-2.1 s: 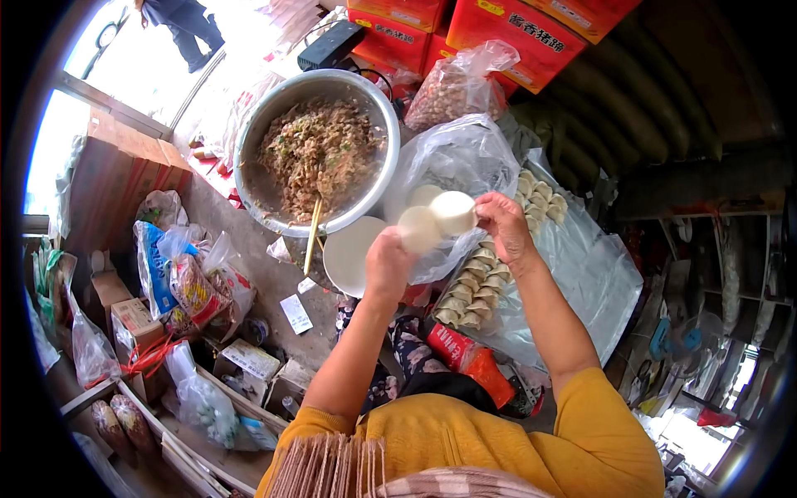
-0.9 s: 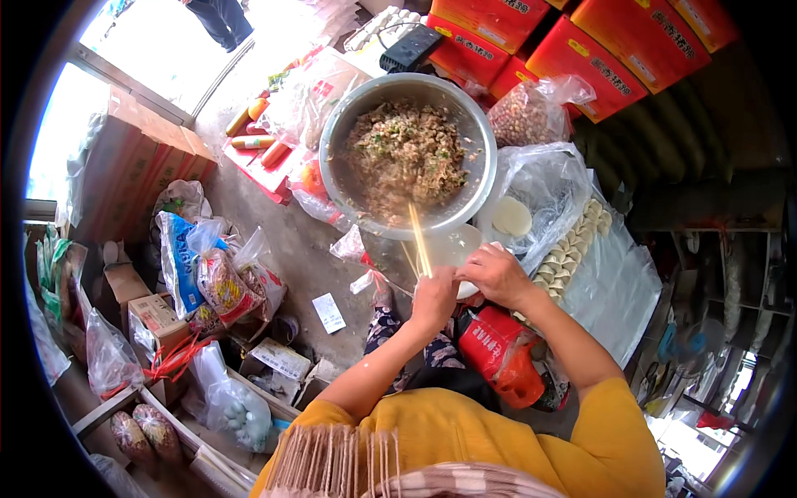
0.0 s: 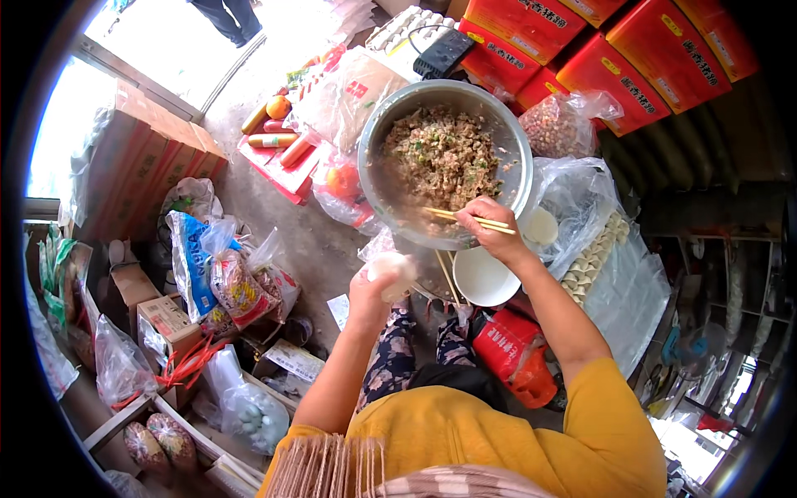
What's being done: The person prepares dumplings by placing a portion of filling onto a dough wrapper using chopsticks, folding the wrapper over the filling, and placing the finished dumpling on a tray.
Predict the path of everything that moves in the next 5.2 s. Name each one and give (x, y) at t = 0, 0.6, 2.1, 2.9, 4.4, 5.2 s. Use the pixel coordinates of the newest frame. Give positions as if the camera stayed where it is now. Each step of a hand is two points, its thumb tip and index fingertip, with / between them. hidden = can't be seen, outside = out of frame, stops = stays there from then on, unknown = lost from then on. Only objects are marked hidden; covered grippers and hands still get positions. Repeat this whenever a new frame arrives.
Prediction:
pair of wooden chopsticks: (470, 219) (497, 205) (520, 236) (522, 230) hidden (482, 244)
round dough wrapper / dumpling: (391, 274) (381, 231) (437, 208) (441, 212) (478, 241) (563, 290)
left hand: (398, 274)/(397, 258) (366, 219)/(381, 209) (407, 180)/(445, 186) (409, 184)/(447, 189) (473, 226)/(479, 209) (571, 297)/(583, 277)
right hand: (461, 218)/(463, 217) (500, 192)/(491, 199) (521, 235)/(522, 238) (537, 216)/(526, 225) (494, 256)/(491, 252) (577, 288)/(583, 285)

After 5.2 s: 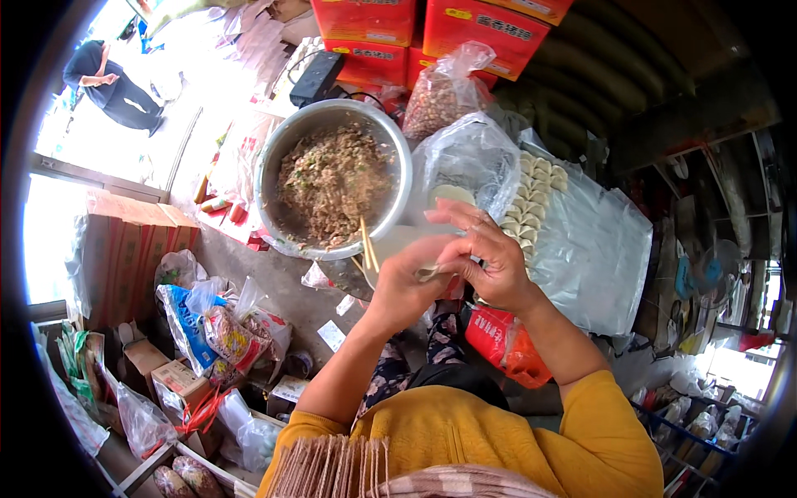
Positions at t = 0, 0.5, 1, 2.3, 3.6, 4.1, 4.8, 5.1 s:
round dough wrapper / dumpling: (431, 269) (524, 257) (564, 283) hidden (548, 195) (554, 195) stops
left hand: (452, 273)/(460, 247) (515, 263)/(514, 231) (572, 301)/(572, 271) (580, 267)/(575, 267) (508, 270)/(504, 246) (480, 291)/(479, 272) (451, 291)/(449, 275) (422, 303)/(423, 289)
right hand: (444, 262)/(448, 257) (533, 283)/(533, 204) (586, 275)/(564, 253) (594, 257)/(571, 239) (552, 197)/(553, 192) (487, 207)/(486, 203) (464, 215)/(467, 210) (469, 203)/(469, 205)

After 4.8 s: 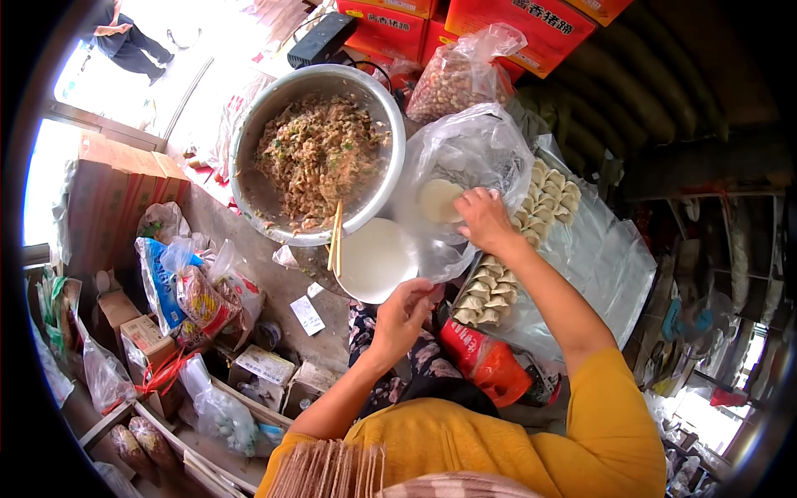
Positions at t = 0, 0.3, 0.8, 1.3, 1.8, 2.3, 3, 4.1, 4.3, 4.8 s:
pair of wooden chopsticks: (336, 238) (336, 238) (336, 238) (341, 237) (345, 211) (358, 187) (313, 273) (329, 237) stops
round dough wrapper / dumpling: (441, 200) (447, 202) (383, 255) (380, 285) (307, 272) (253, 244) (288, 203) (281, 230) (285, 237) (299, 256)
left hand: (426, 302)/(427, 283) (393, 309)/(396, 293) (359, 316)/(362, 302) (374, 282)/(368, 273) (308, 285)/(298, 282) (247, 240)/(245, 231) (251, 190)/(295, 180) (247, 202)/(296, 205) (254, 214)/(299, 209) (316, 266)/(325, 237)
right hand: (459, 216)/(463, 211) (467, 205)/(467, 206) (397, 259)/(392, 258) (361, 260)/(358, 234) (335, 210)/(334, 205) (358, 174)/(354, 177) (315, 289)/(300, 277) (312, 252)/(301, 237) (307, 255)/(301, 246) (303, 258)/(302, 246)

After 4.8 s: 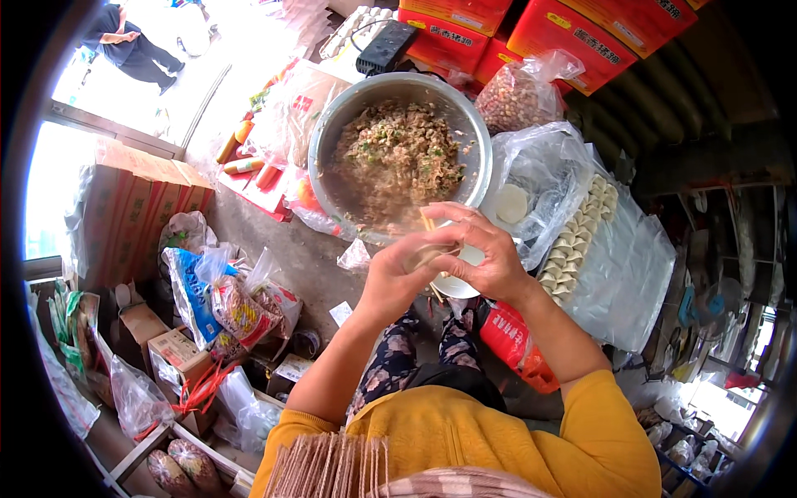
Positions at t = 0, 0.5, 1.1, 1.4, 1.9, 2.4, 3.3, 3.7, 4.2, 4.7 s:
round dough wrapper / dumpling: (430, 255) (487, 258) (578, 278) (619, 295) hidden hidden (599, 226) (597, 232) (597, 232) (590, 233)
left hand: (445, 263)/(449, 237) (496, 267)/(490, 233) (577, 293)/(575, 265) (623, 302)/(623, 285) (643, 324)/(645, 309) (637, 296)/(631, 299) (562, 296)/(561, 268) (557, 294)/(560, 276) (561, 293)/(566, 280) (560, 296)/(565, 283)
right hand: (438, 256)/(439, 245) (507, 267)/(506, 236) (593, 285)/(588, 255) (642, 291)/(626, 266) (647, 318)/(650, 284) (648, 299)/(632, 270) (600, 224)/(601, 221) (605, 220)/(610, 211) (603, 212)/(603, 207) (595, 234)/(598, 229)

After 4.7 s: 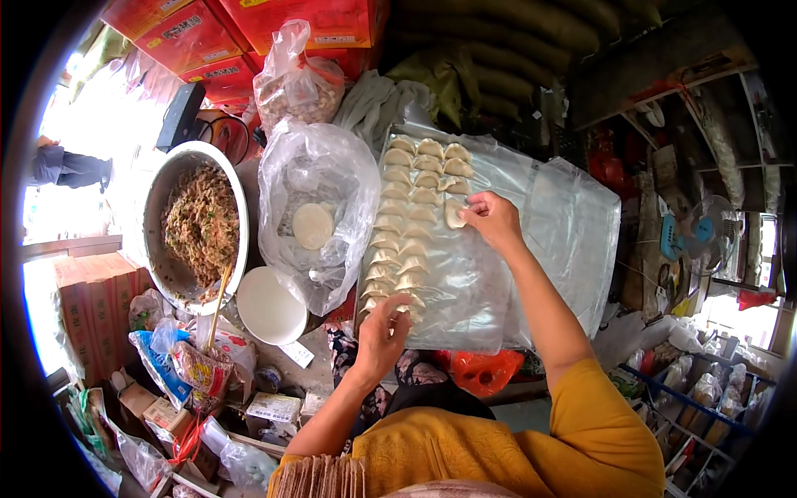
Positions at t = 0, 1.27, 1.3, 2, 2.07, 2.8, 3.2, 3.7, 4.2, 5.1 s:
pair of wooden chopsticks: (219, 304) (219, 304) (219, 304) (219, 304) (219, 304) (219, 304) (219, 304) (219, 304) (216, 283) (203, 263)
round dough wrapper / dumpling: (455, 214) (454, 198) (455, 197) (449, 198) stops
round dough wrapper / dumpling: (313, 225) (313, 225) (313, 225) (313, 225) (313, 225) (313, 211) (280, 279) (280, 334) (244, 330) (192, 320)
left hand: (405, 318)/(408, 300) (445, 219)/(447, 204) (446, 212)/(448, 197) (405, 286)/(404, 271) (386, 297)/(385, 281) (325, 259)/(324, 240) (316, 362)/(317, 352) (283, 331)/(273, 317) (237, 343)/(228, 338) (172, 318)/(188, 299)
right hand: (463, 213)/(471, 202) (461, 186)/(461, 177) (459, 185)/(458, 177) (342, 229)/(343, 224) (328, 235)/(329, 231) (321, 201)/(321, 203) (289, 281)/(289, 274) (274, 326)/(267, 322) (217, 283)/(217, 275) (216, 242)/(220, 250)

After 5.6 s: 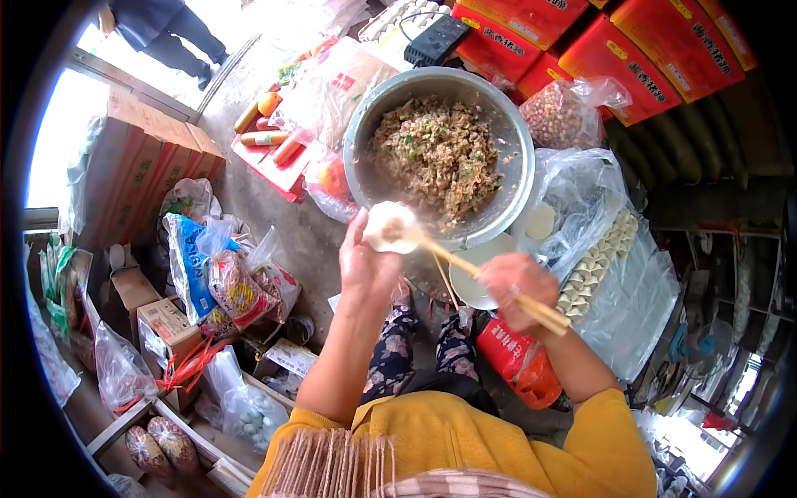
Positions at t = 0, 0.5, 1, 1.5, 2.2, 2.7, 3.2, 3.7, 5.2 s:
pair of wooden chopsticks: (488, 280) (491, 227) (475, 269) (483, 255) (477, 288) (464, 253) stops
round dough wrapper / dumpling: (392, 228) (415, 263) (412, 257) (410, 256) (392, 234) (434, 255) (478, 301) (519, 302) hidden
left hand: (359, 210)/(390, 201) (393, 244)/(408, 236) (387, 236)/(407, 228) (385, 236)/(405, 229) (359, 217)/(393, 210) (364, 222)/(433, 217) (494, 325)/(509, 279) (524, 313)/(535, 288) (648, 354)/(646, 345)
right hand: (484, 283)/(481, 276) (489, 216)/(479, 223) (477, 268)/(475, 265) (489, 248)/(481, 249) (467, 291)/(470, 284) (488, 264)/(477, 251) (491, 298)/(492, 288) (527, 302)/(535, 296) (651, 342)/(656, 315)

